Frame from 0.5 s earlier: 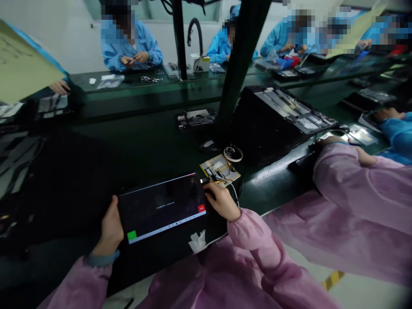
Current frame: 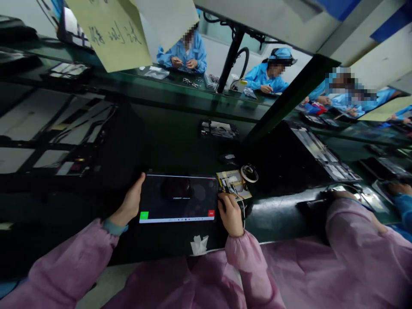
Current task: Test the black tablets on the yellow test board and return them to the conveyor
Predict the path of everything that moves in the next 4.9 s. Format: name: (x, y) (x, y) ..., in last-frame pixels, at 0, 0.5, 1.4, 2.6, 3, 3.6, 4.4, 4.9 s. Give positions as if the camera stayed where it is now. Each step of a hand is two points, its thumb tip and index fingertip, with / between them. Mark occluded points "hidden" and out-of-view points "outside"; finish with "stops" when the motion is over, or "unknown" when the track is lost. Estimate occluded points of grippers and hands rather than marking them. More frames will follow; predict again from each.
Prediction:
white cable: (243, 210) (242, 207) (243, 210) (226, 222) stops
clear protective film: hidden hidden hidden hidden hidden hidden (166, 191) (193, 254)
right hand: (221, 201)/(216, 197) (221, 200)/(216, 197) (221, 200)/(217, 195) (141, 237)/(138, 219) (163, 238)/(154, 229) (175, 214)/(168, 203) (165, 200)/(164, 205) (246, 274)/(244, 280)

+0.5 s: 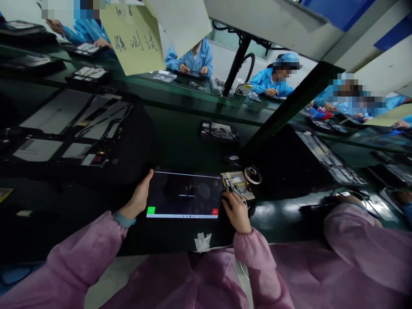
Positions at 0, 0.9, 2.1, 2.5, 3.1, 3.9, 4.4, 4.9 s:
white cable: (246, 206) (247, 209) (232, 218) stops
clear protective film: hidden hidden hidden hidden hidden (174, 187) (199, 249) hidden
right hand: (225, 199)/(220, 196) (226, 199)/(221, 195) (149, 231)/(147, 213) (169, 232)/(161, 223) (181, 210)/(175, 199) (173, 195)/(172, 200) (250, 268)/(248, 275) unknown

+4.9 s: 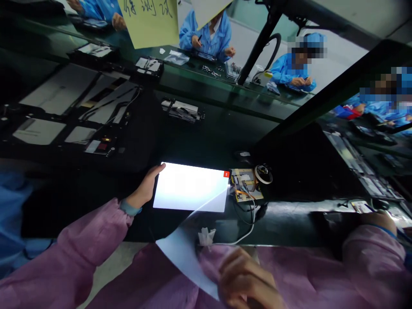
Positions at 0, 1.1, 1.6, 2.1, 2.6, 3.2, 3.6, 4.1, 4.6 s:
black tablet: (191, 188) (184, 190) (183, 190) (183, 191) (187, 187) stops
white cable: (251, 229) (251, 229) (251, 229) (251, 229) (284, 275) (297, 271) (304, 272) (343, 294) (319, 292)

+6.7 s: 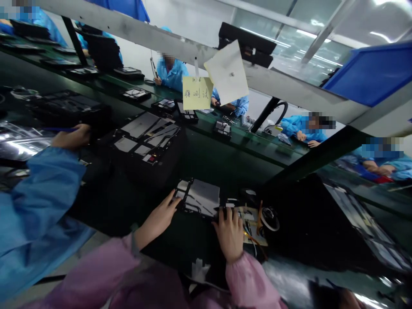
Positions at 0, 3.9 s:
black tablet: (198, 199) (199, 137)
left hand: (175, 208)/(182, 199) (98, 159)/(99, 147)
right hand: (217, 222)/(219, 211) (201, 136)/(198, 136)

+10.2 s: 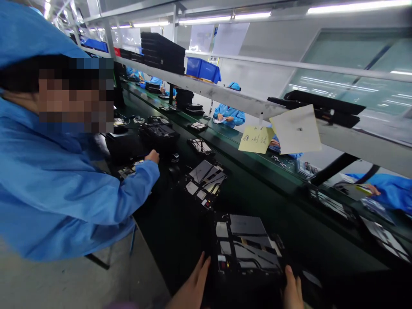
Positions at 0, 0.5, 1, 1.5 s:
stack of black tablets: (248, 251) (249, 232) (250, 216) (247, 210)
left hand: outside/(208, 261) (204, 246)/(216, 220) (210, 220)/(217, 201) (223, 229)/(223, 209)
right hand: (285, 267)/(297, 274) (284, 268)/(289, 266) unknown

